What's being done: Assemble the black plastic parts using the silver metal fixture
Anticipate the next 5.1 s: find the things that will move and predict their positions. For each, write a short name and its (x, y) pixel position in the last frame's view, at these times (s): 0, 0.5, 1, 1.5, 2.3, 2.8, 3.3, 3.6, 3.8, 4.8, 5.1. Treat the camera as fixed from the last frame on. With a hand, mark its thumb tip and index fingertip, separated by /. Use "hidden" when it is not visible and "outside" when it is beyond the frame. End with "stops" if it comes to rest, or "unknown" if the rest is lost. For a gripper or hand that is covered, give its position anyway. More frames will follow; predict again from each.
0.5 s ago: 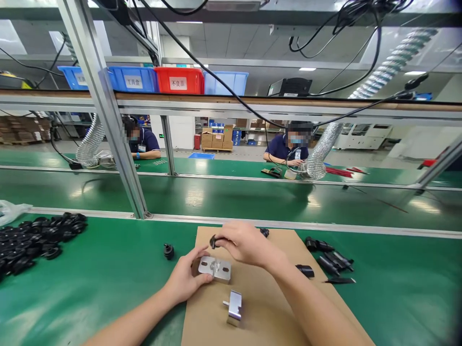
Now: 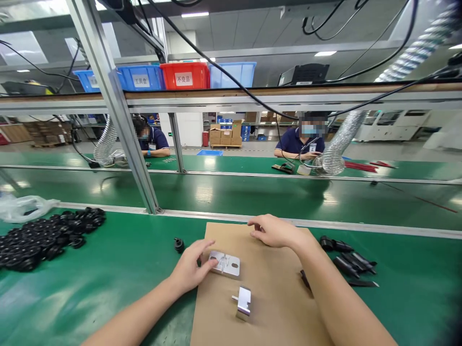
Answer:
silver metal press block with pin: (243, 303) (243, 303) (243, 303) (243, 303) (243, 303) (243, 303) (243, 303) (242, 300) (239, 299) (225, 261) (222, 252)
black plastic part: (231, 237) (241, 236) (252, 236) stops
black plastic part: (179, 246) (193, 242) (205, 251) (227, 237) (224, 252) (223, 248) (222, 248) (220, 250) (220, 250) (220, 250) hidden
left hand: (214, 260)/(215, 241) (195, 245)/(193, 219) (206, 254)/(206, 231) (216, 272)/(211, 234) (214, 266)/(211, 236) (216, 263)/(211, 235) (216, 264)/(210, 236) (214, 262)/(209, 235) (213, 263)/(209, 236) (214, 269)/(215, 240) (215, 269)/(215, 240)
right hand: (251, 233)/(248, 228) (227, 237)/(230, 242) (211, 249)/(211, 251) (234, 232)/(229, 232) (230, 246)/(221, 251) (224, 252)/(223, 254) (221, 254)/(226, 253) (237, 302)/(242, 284) (246, 308)/(248, 295) unknown

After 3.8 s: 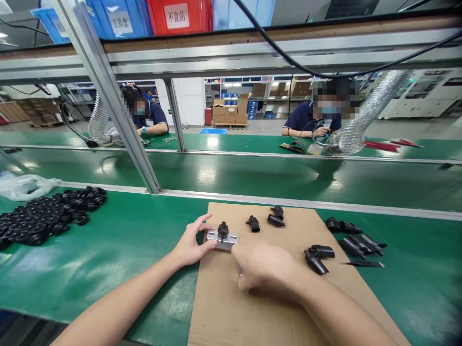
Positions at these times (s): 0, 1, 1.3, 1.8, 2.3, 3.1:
silver metal press block with pin: (241, 275) (228, 241) (225, 232) (224, 235) (226, 234) (220, 232)

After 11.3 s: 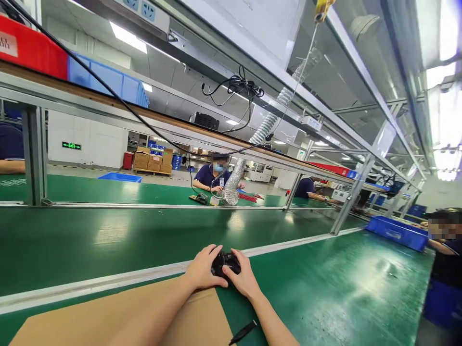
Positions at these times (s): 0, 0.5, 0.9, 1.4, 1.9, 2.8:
bunch of black plastic elbow parts: (226, 263) (226, 248) (228, 238) (228, 235) (228, 233) (233, 232)
left hand: (226, 289)/(223, 247) (230, 266)/(223, 235) (230, 251)/(223, 228) (229, 245)/(218, 226) (222, 243)/(221, 229) (223, 238)/(222, 238)
right hand: (226, 268)/(231, 251) (227, 242)/(229, 236) (230, 233)/(232, 231) (229, 234)/(234, 230) (231, 230)/(237, 227) (231, 231)/(242, 229)

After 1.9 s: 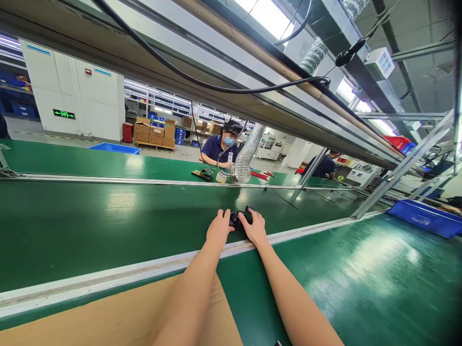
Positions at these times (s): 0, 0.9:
left hand: (229, 229)/(229, 212) (231, 224)/(230, 222)

